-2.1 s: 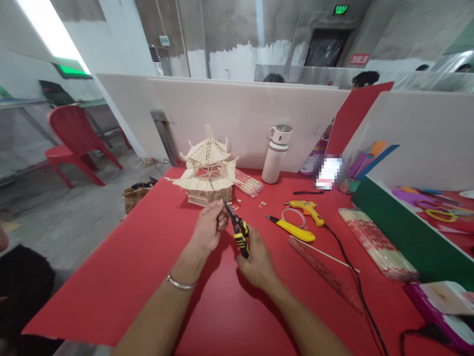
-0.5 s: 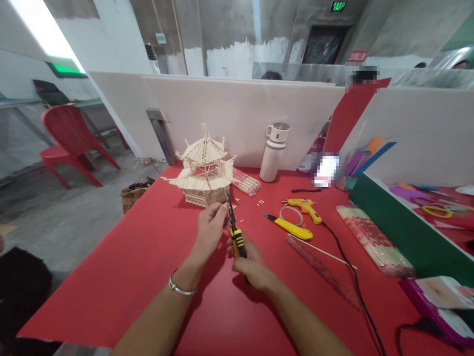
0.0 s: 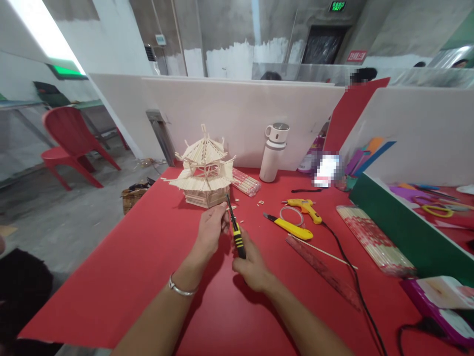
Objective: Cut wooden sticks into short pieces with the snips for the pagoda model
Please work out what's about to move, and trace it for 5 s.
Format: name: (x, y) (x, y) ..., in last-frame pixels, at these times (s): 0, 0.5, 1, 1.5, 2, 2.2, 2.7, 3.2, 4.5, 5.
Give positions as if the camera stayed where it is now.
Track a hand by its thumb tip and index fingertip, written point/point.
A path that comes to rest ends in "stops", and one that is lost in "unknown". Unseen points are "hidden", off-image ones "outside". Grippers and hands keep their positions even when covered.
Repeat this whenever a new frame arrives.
right hand: (236, 263)/(228, 233) (234, 260)/(230, 235) (235, 258)/(232, 237) (235, 255)/(235, 245) (243, 261)/(237, 245) (242, 262)/(237, 244) (242, 262)/(238, 246) (241, 263)/(238, 247) (241, 267)/(234, 250) (237, 269)/(233, 249)

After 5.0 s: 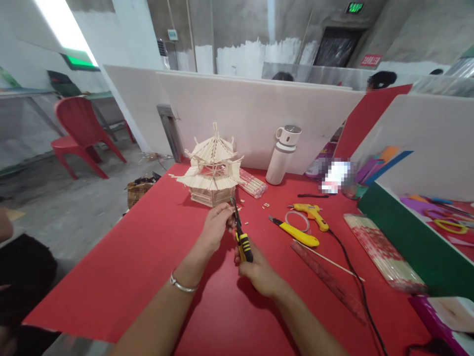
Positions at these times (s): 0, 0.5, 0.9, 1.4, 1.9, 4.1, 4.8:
yellow and black snips: (242, 237) (243, 233) (241, 237) (239, 239) (240, 238) (259, 223) (256, 226)
short wooden stick: (233, 208) (235, 206) (233, 209) (233, 207) (233, 205) (258, 202) (254, 201)
left hand: (237, 209)/(230, 219) (238, 206)/(234, 218) (231, 202)/(231, 220) (230, 202)/(228, 220) (231, 202)/(228, 219) (270, 249)/(260, 221) (251, 197)/(252, 209)
right hand: (242, 271)/(238, 251) (242, 269)/(240, 251) (239, 271)/(236, 251) (237, 277)/(234, 256) (238, 275)/(236, 256) (249, 244)/(250, 231) unknown

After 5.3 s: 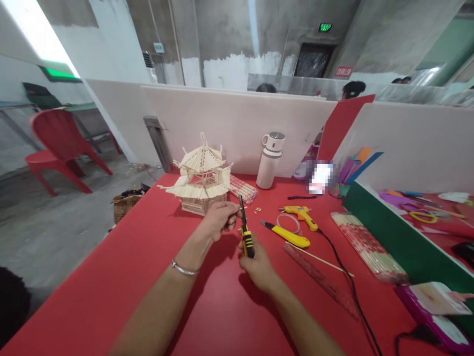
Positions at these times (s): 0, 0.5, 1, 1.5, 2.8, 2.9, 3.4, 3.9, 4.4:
short wooden stick: (241, 209) (239, 208) (239, 207) (249, 204) (242, 206) (242, 205) (245, 203) (241, 207) (237, 209)
left hand: (243, 206)/(239, 216) (239, 207)/(238, 216) (239, 207)/(234, 220) (264, 233)/(254, 220) (233, 220)/(235, 220) (223, 203)/(232, 218) (243, 202)/(244, 214) (241, 207)/(240, 216) (236, 211)/(235, 217)
right hand: (243, 261)/(242, 248) (243, 265)/(240, 250) (242, 263)/(242, 250) (244, 258)/(243, 245) (243, 256)/(242, 240) (244, 256)/(244, 239) (248, 253)/(246, 231) (244, 259)/(242, 245) (242, 265)/(241, 251)

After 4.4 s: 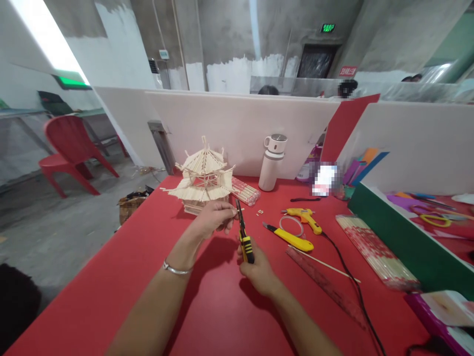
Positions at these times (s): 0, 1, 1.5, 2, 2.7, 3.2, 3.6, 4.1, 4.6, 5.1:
yellow and black snips: (245, 239) (257, 231) (253, 235) (254, 233) (250, 233) (249, 236) (246, 239) stops
short wooden stick: (238, 212) (254, 204) (250, 206) (254, 206) (241, 209) (240, 210) (237, 211) stops
left hand: (237, 214)/(236, 220) (261, 235)/(251, 213) (265, 261)/(252, 232) (268, 262)/(257, 233) (243, 207)/(241, 217) (241, 211)/(238, 218) (234, 213)/(230, 223) (232, 216)/(228, 225) (229, 218)/(231, 228) (231, 219)/(232, 230)
right hand: (244, 269)/(242, 255) (248, 256)/(247, 242) (240, 255)/(242, 244) (243, 252)/(244, 245) (250, 257)/(249, 238) (248, 259)/(246, 244) (244, 268)/(242, 254) (244, 270)/(241, 256) (244, 271)/(239, 253) (245, 271)/(242, 257)

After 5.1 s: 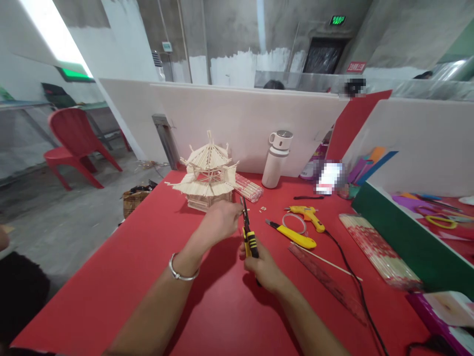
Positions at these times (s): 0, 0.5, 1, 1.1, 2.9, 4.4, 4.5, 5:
yellow and black snips: (249, 235) (250, 231) (241, 241) (240, 241) (263, 236) (248, 248) stops
short wooden stick: (243, 210) hidden hidden hidden (261, 212) (243, 214) stops
left hand: (235, 214)/(237, 225) (248, 199)/(245, 208) (241, 207)/(247, 219) (240, 207)/(247, 219) (258, 241)/(257, 228) (243, 214)/(237, 233) stops
right hand: (248, 265)/(245, 252) (246, 260)/(244, 245) (241, 276)/(234, 259) (240, 276)/(233, 259) (249, 256)/(249, 248) (244, 282)/(241, 264) (244, 282)/(241, 265) (242, 287)/(238, 268)

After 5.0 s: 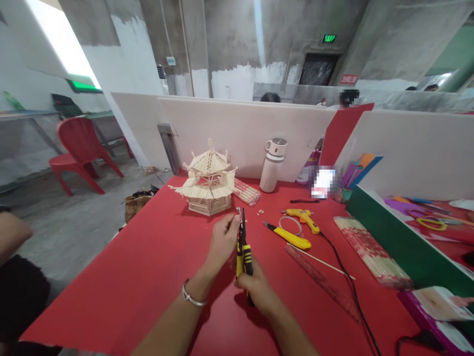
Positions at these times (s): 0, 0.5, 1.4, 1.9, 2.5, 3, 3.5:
yellow and black snips: (244, 248) (244, 249) (255, 241) (246, 236) (248, 235) (246, 242) (245, 242)
short wooden stick: (240, 214) (240, 214) (252, 216) (242, 217) (244, 216) (243, 218) (240, 214)
left hand: (240, 217)/(236, 232) (242, 217)/(236, 231) (271, 259)/(259, 233) (262, 249)/(252, 237) (263, 247)/(253, 234) (240, 208)/(240, 224) (241, 212)/(239, 227)
right hand: (239, 283)/(236, 265) (239, 284)/(235, 264) (246, 268)/(242, 254) (236, 253)/(234, 242) (237, 254)/(238, 238) (244, 271)/(242, 255) (244, 274)/(239, 255)

